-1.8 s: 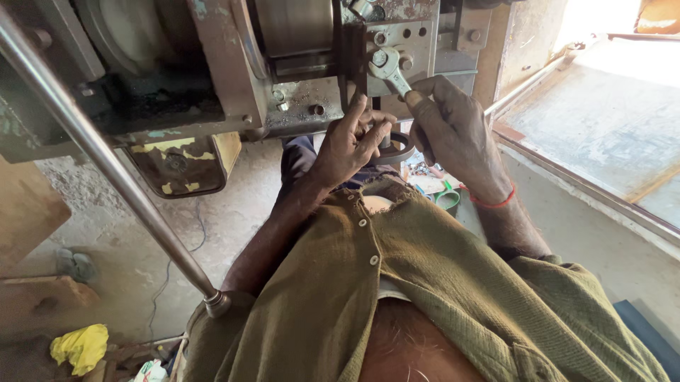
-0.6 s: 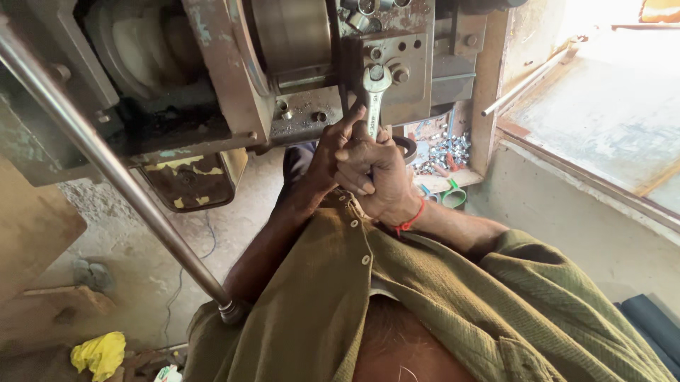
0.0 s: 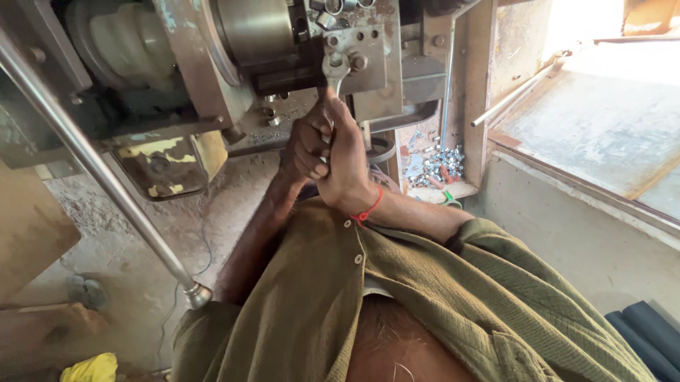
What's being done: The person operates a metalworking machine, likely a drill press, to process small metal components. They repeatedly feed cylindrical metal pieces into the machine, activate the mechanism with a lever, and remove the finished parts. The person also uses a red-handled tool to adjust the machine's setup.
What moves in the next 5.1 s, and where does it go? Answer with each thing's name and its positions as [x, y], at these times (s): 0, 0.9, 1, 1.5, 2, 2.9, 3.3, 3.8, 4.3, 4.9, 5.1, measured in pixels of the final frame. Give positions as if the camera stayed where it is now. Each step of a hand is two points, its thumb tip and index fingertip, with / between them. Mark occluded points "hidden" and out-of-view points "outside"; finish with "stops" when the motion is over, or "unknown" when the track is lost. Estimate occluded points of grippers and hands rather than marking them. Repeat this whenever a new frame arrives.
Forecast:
long steel lever with knob end: [85, 154] [85, 154] [85, 154] [94, 136] [64, 134] [26, 176] [8, 156] outside outside outside outside
long grey feed lever: hidden outside outside outside outside [444, 113] stops
black metal handwheel: [373, 149] [373, 149] [373, 149] [373, 149] [373, 149] [373, 149] [373, 149] [338, 162] [330, 151] [321, 137] [321, 142]
left hand: [329, 111]/[334, 114] [101, 314]/[111, 254] [147, 272]/[128, 235] [147, 230]/[128, 219] [144, 220]/[120, 211] [99, 267]/[49, 248] outside outside outside outside outside
right hand: [333, 93]/[332, 132] [422, 90]/[424, 86] [476, 60]/[481, 60] outside [560, 7]/[570, 16] [438, 132]/[445, 144] [385, 169]/[386, 171] [320, 165]/[324, 161] [303, 157]/[300, 154] [293, 164]/[288, 157] [330, 182]/[324, 186]

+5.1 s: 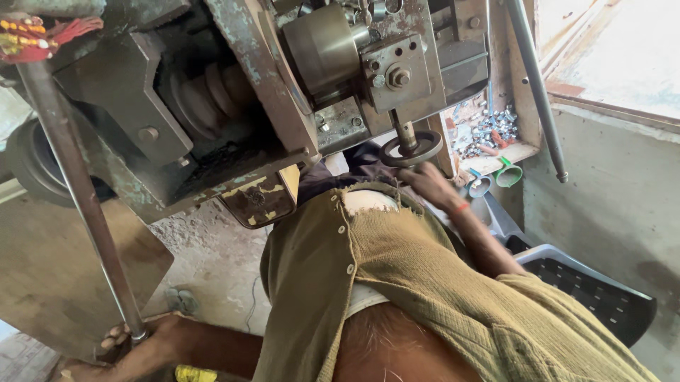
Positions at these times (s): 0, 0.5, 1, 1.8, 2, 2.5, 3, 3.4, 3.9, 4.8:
left hand: [75, 371]/[79, 345] [72, 373]/[89, 351] [72, 373]/[85, 352] [74, 371]/[86, 356] [73, 372]/[84, 358] [73, 371]/[91, 352] [75, 373]/[85, 356] [74, 372]/[87, 355] [68, 370]/[87, 350] [86, 370]/[77, 350]
right hand: [409, 177]/[402, 181] [399, 173]/[390, 174] [387, 164]/[388, 156] [447, 149]/[421, 167] [456, 148]/[426, 164] [461, 142]/[436, 166] [463, 137]/[441, 164] [465, 135]/[443, 164] [451, 135]/[437, 161] [413, 153]/[414, 150]

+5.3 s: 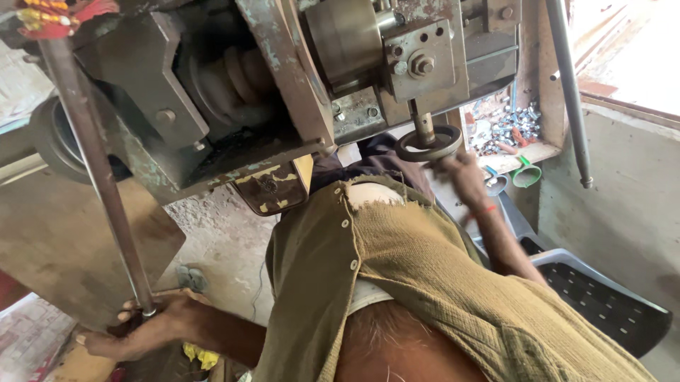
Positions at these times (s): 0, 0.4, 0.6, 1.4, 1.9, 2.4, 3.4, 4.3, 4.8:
left hand: [80, 340]/[95, 322] [83, 342]/[77, 323] [83, 342]/[76, 327] [83, 341]/[89, 326] [79, 338]/[106, 323] [94, 337]/[89, 318] [84, 339]/[81, 324] [81, 338]/[102, 325] [85, 334]/[95, 317]
right hand: [442, 163]/[434, 164] [430, 159]/[426, 172] [476, 138]/[444, 160] [485, 130]/[459, 159] [403, 152]/[399, 147] [418, 149]/[414, 145] [473, 138]/[440, 150] [482, 125]/[449, 150] [433, 137]/[426, 134]

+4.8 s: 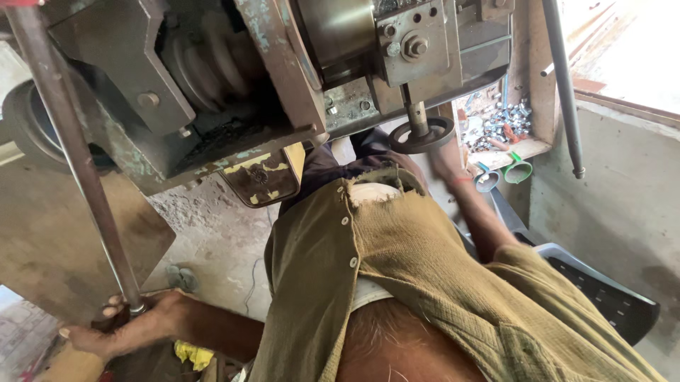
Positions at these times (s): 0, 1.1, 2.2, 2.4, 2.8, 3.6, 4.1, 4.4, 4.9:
left hand: [71, 334]/[82, 317] [73, 341]/[65, 327] [64, 342]/[82, 326] [68, 341]/[88, 328] [66, 338]/[69, 320] [65, 340]/[75, 324] [65, 341]/[69, 322] stops
right hand: [427, 127]/[421, 125] [401, 155]/[399, 157] [473, 114]/[441, 141] [471, 117]/[444, 141] [439, 137]/[432, 132] [431, 151]/[427, 142] [463, 128]/[432, 148] [475, 120]/[450, 152] [474, 115]/[446, 147]

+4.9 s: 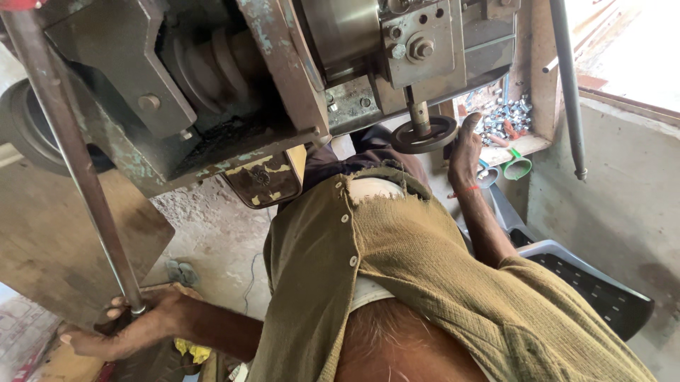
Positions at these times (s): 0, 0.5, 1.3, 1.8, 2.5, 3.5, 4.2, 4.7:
right hand: [481, 115]/[452, 147] [449, 139]/[443, 132] [446, 151]/[437, 145] [470, 123]/[439, 134] [479, 113]/[449, 117] [414, 140]/[407, 143] [401, 158]/[400, 157] [481, 123]/[454, 152]

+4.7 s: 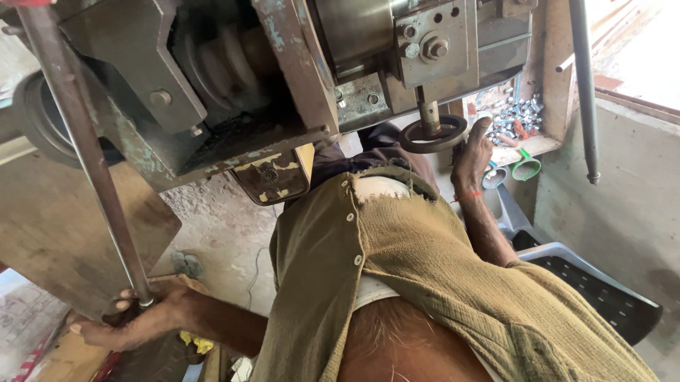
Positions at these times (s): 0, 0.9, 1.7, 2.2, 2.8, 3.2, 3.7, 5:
right hand: [491, 122]/[463, 151] [401, 148]/[401, 149] [403, 151]/[393, 132] [429, 156]/[420, 158] [490, 119]/[464, 152] [488, 115]/[461, 147] [458, 137]/[452, 134] [476, 127]/[444, 137]

